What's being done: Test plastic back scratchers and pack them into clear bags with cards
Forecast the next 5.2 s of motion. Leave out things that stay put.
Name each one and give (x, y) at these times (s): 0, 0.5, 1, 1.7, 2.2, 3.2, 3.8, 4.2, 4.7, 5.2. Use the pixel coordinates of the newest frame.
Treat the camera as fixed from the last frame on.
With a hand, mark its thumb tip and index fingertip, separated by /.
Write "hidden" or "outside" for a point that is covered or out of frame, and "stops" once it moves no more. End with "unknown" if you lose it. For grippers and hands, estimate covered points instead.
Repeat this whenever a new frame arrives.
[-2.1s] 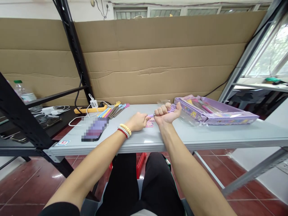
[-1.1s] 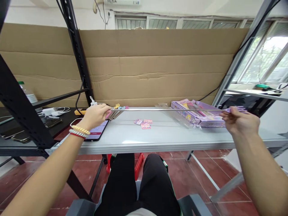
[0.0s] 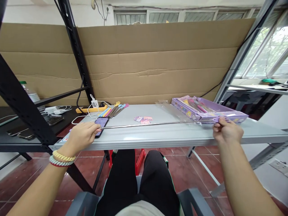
purple telescopic back scratcher: (154, 124) (140, 131) (143, 129) (137, 124) (129, 108) (133, 108) (149, 107) (153, 101) (144, 106) (141, 111)
clear plastic bag: hidden hidden hidden hidden hidden (142, 116) (142, 116) (137, 112) (122, 102) (116, 103)
left hand: (97, 127)/(99, 128) (138, 133)/(137, 135) (94, 133)/(94, 135) (136, 127)/(134, 129) (132, 103)/(132, 106) (134, 103)/(134, 107) (140, 120)/(138, 118) (139, 114)/(137, 117) (130, 103)/(132, 106) (123, 100)/(123, 103)
right hand: (217, 116)/(226, 119) (150, 124)/(149, 129) (209, 122)/(210, 119) (161, 119)/(146, 116) (177, 118)/(179, 115) (137, 111)/(137, 115) (147, 115)/(154, 117) (147, 114)/(154, 111) (144, 111)/(153, 116) (144, 113)/(149, 117)

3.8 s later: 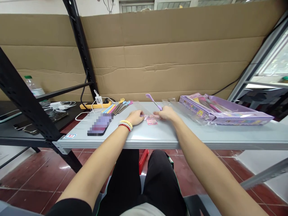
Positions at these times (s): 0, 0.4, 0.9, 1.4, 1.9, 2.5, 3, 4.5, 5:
purple telescopic back scratcher: (157, 105) (161, 98) (151, 103) (148, 109) (151, 105) (147, 108) (138, 102) (138, 98) (141, 97)
clear plastic bag: (148, 115) (143, 110) (127, 99) (121, 100) (122, 100) (123, 100) (128, 98) (134, 91) (139, 93)
left hand: (146, 118)/(144, 116) (146, 112)/(143, 115) (136, 100)/(137, 103) (128, 97)/(128, 100) (128, 97)/(129, 99) (132, 97)/(132, 100) (138, 99)/(138, 100) (148, 109)/(148, 111) (151, 116)/(150, 113)
right hand: (154, 113)/(161, 116) (154, 113)/(162, 109) (151, 109)/(160, 114) (151, 111)/(156, 116) (153, 108)/(157, 111) (150, 111)/(154, 113) (148, 112)/(151, 110) (145, 119)/(146, 105) (148, 116)/(147, 103)

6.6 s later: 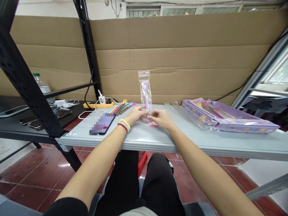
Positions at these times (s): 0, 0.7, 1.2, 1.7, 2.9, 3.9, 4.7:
purple telescopic back scratcher: (146, 99) (155, 106) (154, 104) (144, 103) (139, 101) (154, 108) (154, 110)
clear plastic bag: (146, 95) (156, 102) (155, 101) (145, 100) (139, 97) (159, 106) (159, 109)
small pink card: (154, 123) (154, 123) (154, 123) (152, 123) (147, 118) (174, 102) (177, 102)
left hand: (151, 112)/(150, 108) (152, 114)/(149, 115) (151, 115)/(149, 116) (142, 112)/(143, 111) (141, 113)/(140, 109) (141, 116)/(146, 112) (141, 116)/(145, 113)
right hand: (147, 117)/(151, 118) (147, 119)/(148, 113) (148, 114)/(149, 111) (150, 126)/(151, 123) (143, 121)/(148, 118) (172, 104)/(173, 107) (174, 104)/(182, 102)

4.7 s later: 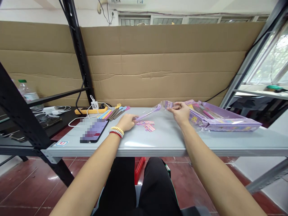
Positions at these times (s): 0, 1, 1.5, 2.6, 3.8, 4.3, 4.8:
purple telescopic back scratcher: (148, 114) (148, 115) (149, 115) (137, 109) (191, 101) (195, 106) (199, 110)
clear plastic bag: (152, 112) (151, 113) (152, 113) (136, 108) (188, 98) (193, 104) (197, 109)
small pink card: (169, 105) (165, 107) (167, 107) (135, 95) (176, 87) (182, 95) (188, 102)
left hand: (135, 121)/(139, 117) (136, 121)/(139, 118) (136, 121)/(140, 117) (141, 118)/(141, 115) (137, 110)/(138, 112) (137, 114)/(137, 116) (135, 115)/(136, 116)
right hand: (167, 107)/(173, 105) (166, 109)/(169, 107) (166, 110)/(171, 107) (141, 125)/(145, 122) (199, 110)/(198, 114) unknown

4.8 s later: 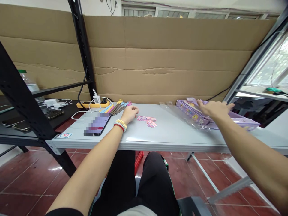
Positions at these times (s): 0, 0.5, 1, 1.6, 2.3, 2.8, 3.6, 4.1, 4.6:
small pink card: (151, 119) (148, 118) (144, 117) stops
blue telescopic back scratcher: (121, 107) (121, 107) (121, 107) (121, 107) (121, 107) (125, 107) (153, 108) (181, 98) (174, 101)
left hand: (138, 111)/(138, 112) (142, 118)/(139, 117) (143, 119)/(141, 116) (132, 109)/(130, 107) (119, 110)/(116, 108) (123, 110)/(121, 110) (141, 111)/(142, 111) (131, 104)/(132, 105) (140, 109)/(139, 112)
right hand: (197, 102)/(208, 108) (147, 112)/(147, 113) (146, 119)/(145, 117) (147, 118)/(148, 119) (147, 119)/(148, 119) (147, 119)/(147, 115) (153, 106)/(154, 106) (214, 92)/(222, 93) unknown

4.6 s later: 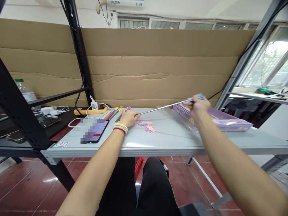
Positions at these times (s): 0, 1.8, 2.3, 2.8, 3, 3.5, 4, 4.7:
blue telescopic back scratcher: (169, 106) (156, 110) (156, 110) (156, 110) (158, 110) (161, 110) stops
blue plastic handle sleeve: hidden hidden hidden hidden (118, 101) (137, 115) (138, 117) (149, 119)

